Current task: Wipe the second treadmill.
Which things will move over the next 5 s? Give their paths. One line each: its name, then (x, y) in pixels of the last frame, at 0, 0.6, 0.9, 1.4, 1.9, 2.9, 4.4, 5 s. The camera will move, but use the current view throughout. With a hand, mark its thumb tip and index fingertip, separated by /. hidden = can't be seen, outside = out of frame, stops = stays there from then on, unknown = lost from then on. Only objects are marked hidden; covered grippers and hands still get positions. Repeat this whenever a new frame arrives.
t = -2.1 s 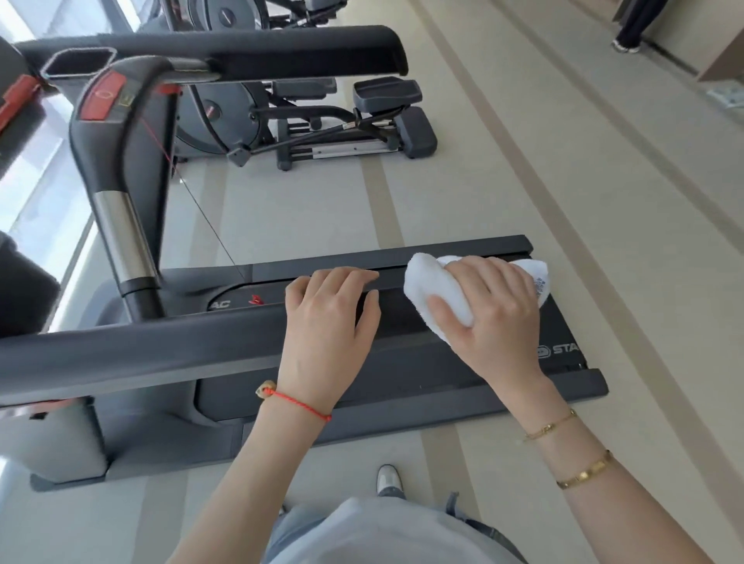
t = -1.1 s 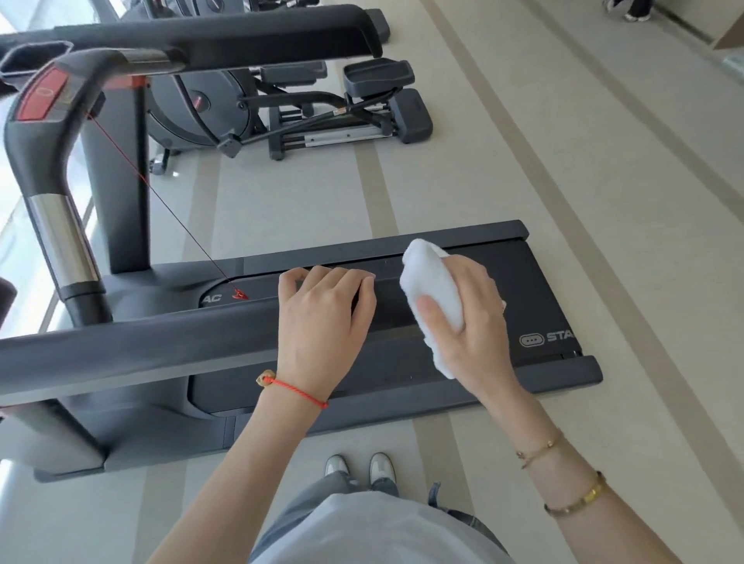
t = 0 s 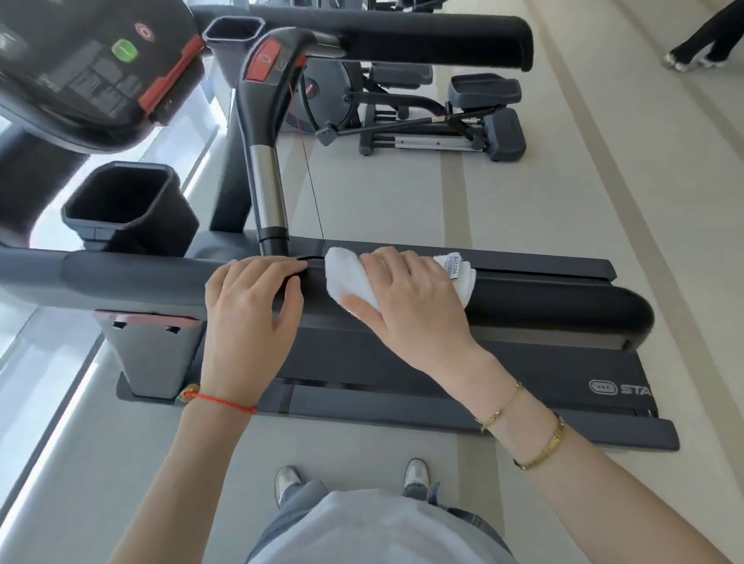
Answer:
white cleaning cloth: (378, 279) (179, 262) (124, 259) (170, 186) (148, 181) (172, 187) (160, 183) (172, 188)
left hand: (289, 283)/(300, 269) (74, 268)/(95, 255) (27, 259)/(54, 251) (35, 207)/(50, 190) (75, 185)/(83, 167) (88, 177)/(103, 159) (93, 178)/(106, 162) (94, 179)/(107, 165)
right hand: (350, 284)/(380, 265) (136, 275)/(181, 249) (69, 268)/(123, 244) (158, 149)/(186, 171) (129, 172)/(134, 153) (156, 174)/(170, 157) (140, 172)/(152, 167) (152, 166)/(170, 158)

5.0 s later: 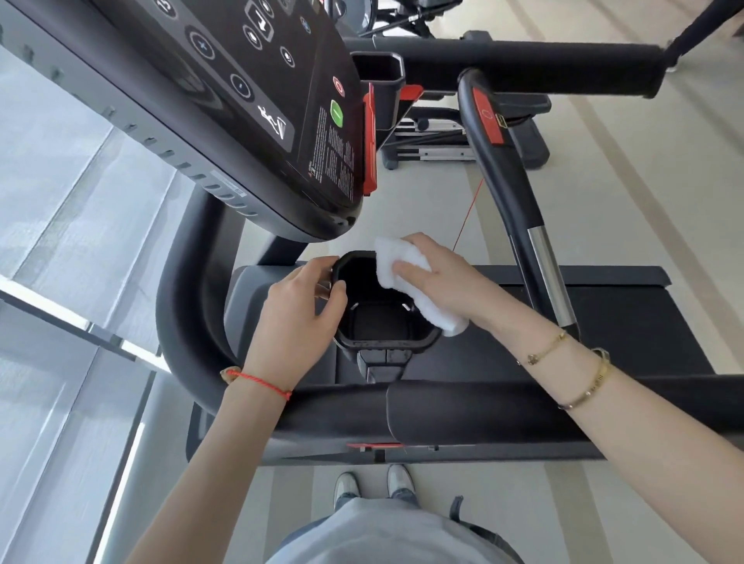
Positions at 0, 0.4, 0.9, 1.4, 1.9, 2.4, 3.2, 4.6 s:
white cleaning cloth: (412, 279) (435, 310) (395, 328) (409, 326) (448, 251) (408, 273) (397, 274) (415, 299)
right hand: (396, 258)/(395, 242) (430, 300)/(434, 257) (361, 353)/(372, 336) (383, 355)/(398, 351) (439, 251)/(438, 221) (398, 265)/(400, 251) (389, 269)/(393, 249) (404, 303)/(430, 254)

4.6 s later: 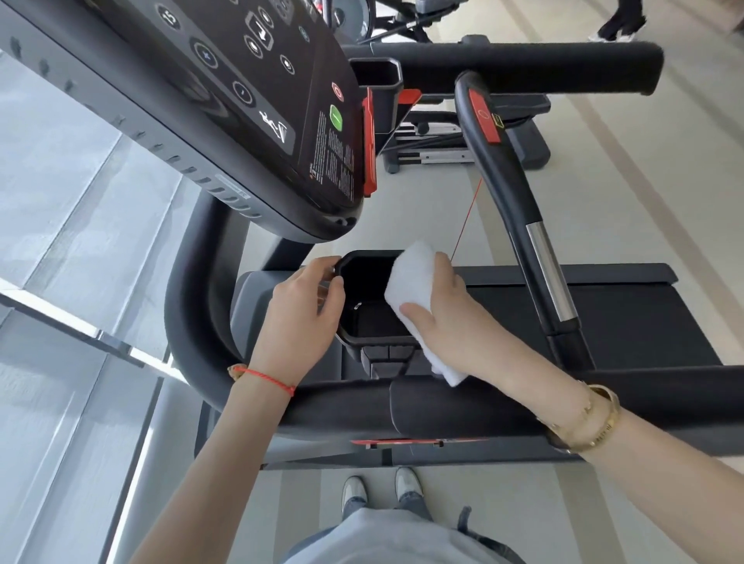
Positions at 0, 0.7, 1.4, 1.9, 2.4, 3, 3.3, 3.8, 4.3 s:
white cleaning cloth: (416, 297) (404, 277) (382, 266) (377, 268) (415, 276) (413, 275) (420, 292) (378, 268) (400, 270)
right hand: (405, 300)/(430, 253) (396, 265)/(387, 245) (370, 256)/(384, 259) (361, 258)/(378, 259) (402, 263)/(417, 248) (401, 262)/(415, 245) (410, 285)/(433, 257) (375, 261)/(377, 254) (392, 260)/(390, 248)

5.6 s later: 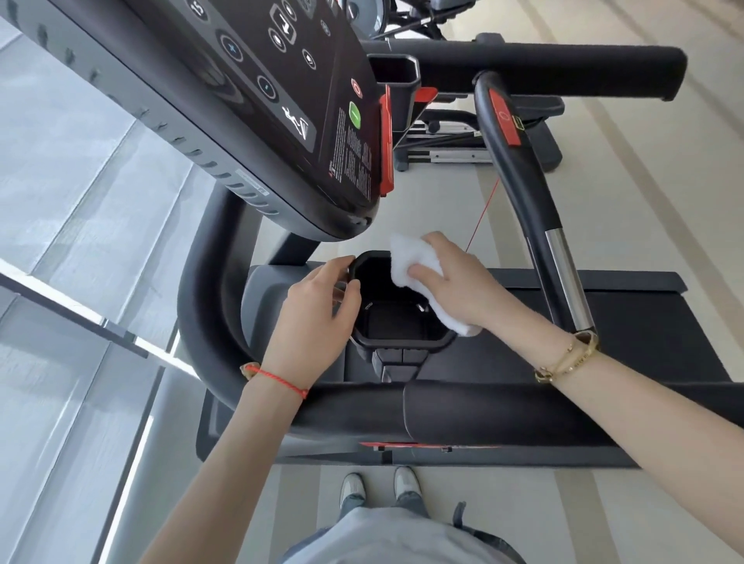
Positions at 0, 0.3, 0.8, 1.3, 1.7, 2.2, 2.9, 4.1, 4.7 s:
white cleaning cloth: (421, 274) (392, 271) (413, 270) (436, 289) (393, 326) (386, 323) (403, 330) (405, 267) (453, 303)
left hand: (353, 280)/(354, 255) (353, 281)/(353, 256) (351, 281)/(355, 256) (352, 282)/(354, 256) (323, 309)/(330, 279) (313, 315)/(321, 286) (325, 312)/(333, 285) (358, 292)/(352, 258) (361, 296)/(356, 258)
right hand: (410, 264)/(417, 245) (378, 269)/(389, 259) (396, 263)/(406, 261) (450, 300)/(428, 256) (358, 345)/(369, 324) (332, 312)/(358, 320) (410, 349)/(394, 332) (385, 266)/(384, 241) (437, 306)/(461, 269)

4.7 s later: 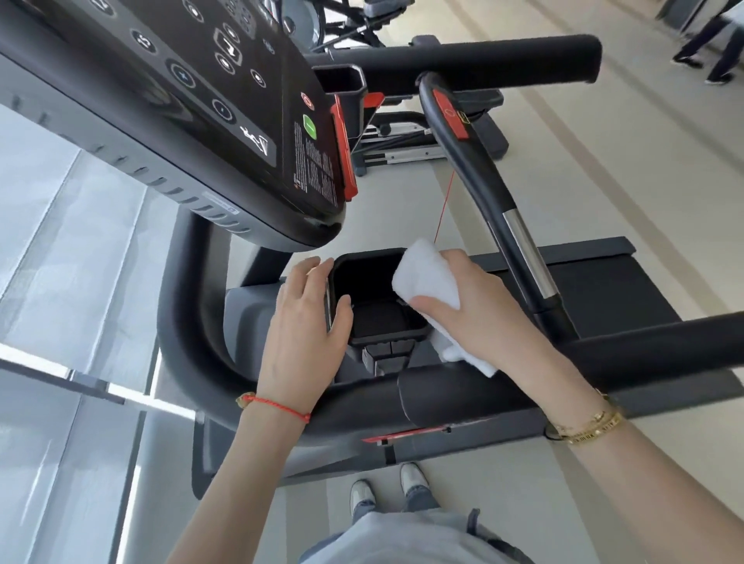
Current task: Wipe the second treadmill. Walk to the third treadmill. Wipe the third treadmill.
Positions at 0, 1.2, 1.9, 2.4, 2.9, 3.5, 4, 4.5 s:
white cleaning cloth: (430, 291) outside outside outside hidden hidden hidden hidden
left hand: (342, 297)/(332, 261) outside outside outside unknown
right hand: (416, 295)/(433, 258) outside outside outside unknown

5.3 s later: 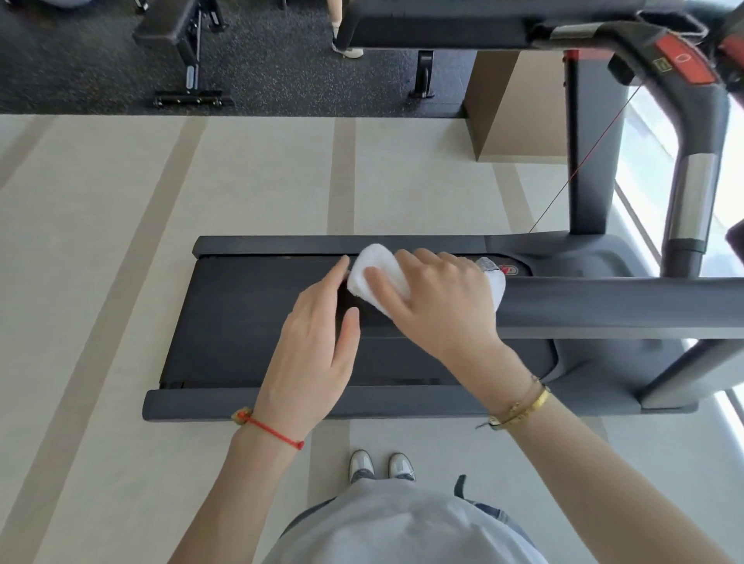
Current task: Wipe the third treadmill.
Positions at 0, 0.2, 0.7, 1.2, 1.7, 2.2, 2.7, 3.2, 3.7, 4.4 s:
white cleaning cloth: (401, 280) (452, 281) (501, 280) (594, 289) (662, 286) (650, 284) (639, 289) (634, 288) (471, 280) (424, 277)
left hand: (350, 309)/(348, 259) (351, 309)/(355, 270) (367, 298)/(373, 272) (489, 291)/(494, 280) (571, 276)/(562, 284) (575, 274)/(565, 281) (571, 276)/(562, 284) (537, 273)/(526, 270) (394, 283)/(398, 274) (364, 278)/(370, 273)
right hand: (382, 268)/(418, 292) (442, 255)/(470, 290) (495, 258)/(510, 296) (591, 269)/(605, 297) (653, 266)/(674, 289) (648, 272)/(659, 288) (631, 281)/(662, 294) (641, 281)/(636, 285) (467, 272)/(482, 278) (417, 262)/(437, 279)

